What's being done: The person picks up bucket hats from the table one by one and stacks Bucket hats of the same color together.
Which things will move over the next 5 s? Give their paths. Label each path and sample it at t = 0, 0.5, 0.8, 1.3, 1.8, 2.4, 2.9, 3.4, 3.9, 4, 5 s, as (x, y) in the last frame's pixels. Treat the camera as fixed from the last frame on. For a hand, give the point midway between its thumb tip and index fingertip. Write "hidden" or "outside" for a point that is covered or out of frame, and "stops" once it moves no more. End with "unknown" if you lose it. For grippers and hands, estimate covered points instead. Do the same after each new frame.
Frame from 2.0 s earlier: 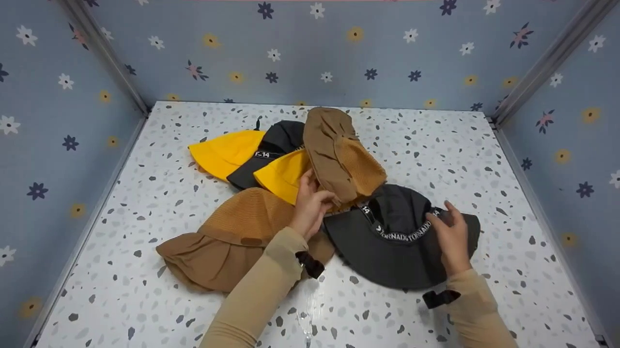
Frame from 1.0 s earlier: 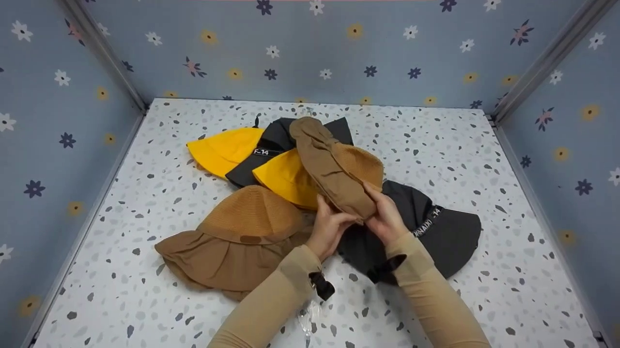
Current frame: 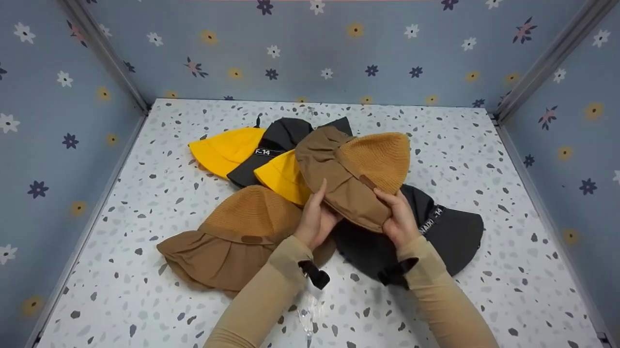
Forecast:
brown bucket hat with knit crown: (354, 177) (357, 184) (357, 184) (358, 186) (351, 184) (341, 176) (332, 171) (336, 172) (345, 175) (347, 175) (350, 183)
left hand: (325, 173) (308, 162) (306, 162) (317, 176) (312, 175) (306, 170) (308, 171) (309, 174) (297, 166) (294, 165) (286, 166)
right hand: (371, 179) (381, 188) (385, 193) (388, 195) (388, 193) (403, 184) (395, 185) (382, 182) (389, 182) (392, 181) (407, 177)

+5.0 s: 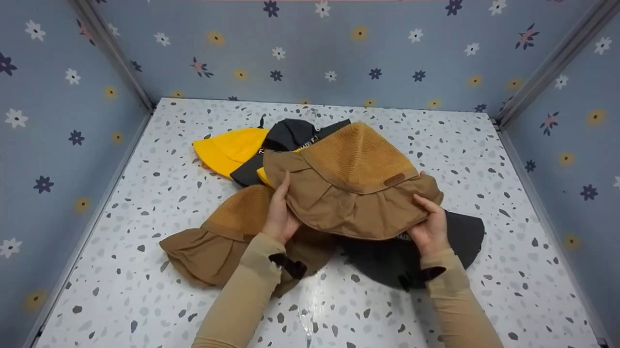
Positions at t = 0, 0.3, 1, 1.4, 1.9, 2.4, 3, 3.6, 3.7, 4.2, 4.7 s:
brown bucket hat with knit crown: (353, 184) (350, 188) (321, 199) (301, 209) (274, 223) (260, 229) (251, 235) stops
left hand: (289, 165) (278, 163) (238, 161) (222, 173) (208, 197) (194, 211) (183, 214) (180, 222) (181, 221) (179, 217) (179, 214)
right hand: (409, 179) (412, 174) (388, 184) (366, 189) (339, 197) (324, 208) (318, 215) (318, 212) stops

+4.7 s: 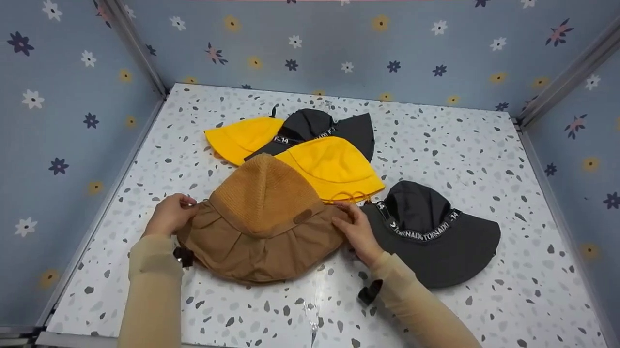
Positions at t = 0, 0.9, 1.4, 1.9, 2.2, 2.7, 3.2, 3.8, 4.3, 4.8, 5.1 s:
black bucket hat with lettered band: (313, 128) (313, 128) (313, 128) (314, 127) (317, 127) (322, 123) (319, 110) (334, 89) (345, 88) (368, 103) (363, 121)
left hand: (189, 202) (263, 139) (287, 130) (268, 147) (273, 146) (280, 135) (277, 120) (281, 101) (287, 99) (308, 108) (313, 115)
right hand: (326, 205) (317, 202) (287, 213) (286, 218) (285, 218) (286, 219) (286, 219) (290, 211) (329, 172) (361, 157) (369, 156)

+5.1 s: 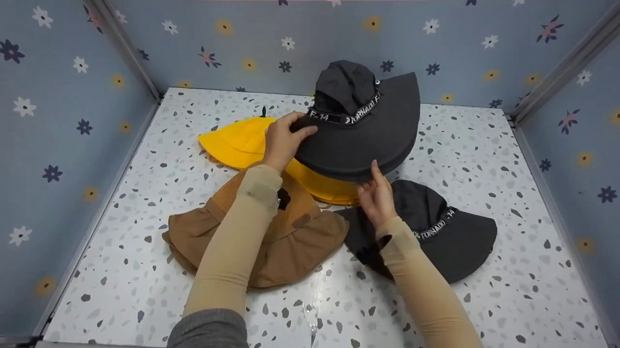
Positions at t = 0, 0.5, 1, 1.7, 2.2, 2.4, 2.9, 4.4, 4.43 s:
black bucket hat with lettered band: (356, 122) (355, 136) (359, 141) (384, 135) (391, 138) (389, 140) (381, 144) (367, 149) (368, 149)
left hand: (306, 117) (308, 126) (310, 129) (297, 115) (301, 131) (309, 136) (315, 138) (305, 138) (305, 138)
right hand: (364, 156) (371, 158) (378, 160) (397, 155) (399, 158) (395, 159) (390, 161) (403, 154) (403, 155)

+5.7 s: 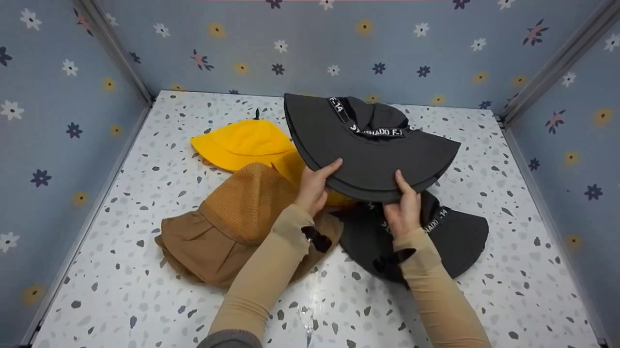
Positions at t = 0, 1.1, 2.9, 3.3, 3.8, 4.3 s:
black bucket hat with lettered band: (369, 146) (359, 145) (402, 183) (411, 200) (424, 219) (423, 230)
left hand: (329, 150) (328, 150) (323, 151) (328, 154) (348, 184) (351, 198)
right hand: (399, 162) (398, 163) (449, 183) unknown

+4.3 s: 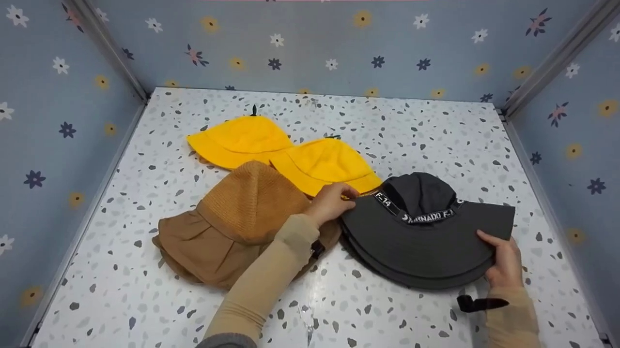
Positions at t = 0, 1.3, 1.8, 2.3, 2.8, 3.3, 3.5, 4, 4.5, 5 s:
left hand: (350, 195) (350, 211) (344, 206) (333, 202) (334, 205) (338, 198) (339, 194) (343, 191) (349, 184) (290, 127)
right hand: (477, 220) (473, 227) (485, 223) (487, 212) (450, 192) (374, 182) (360, 184) (353, 186) stops

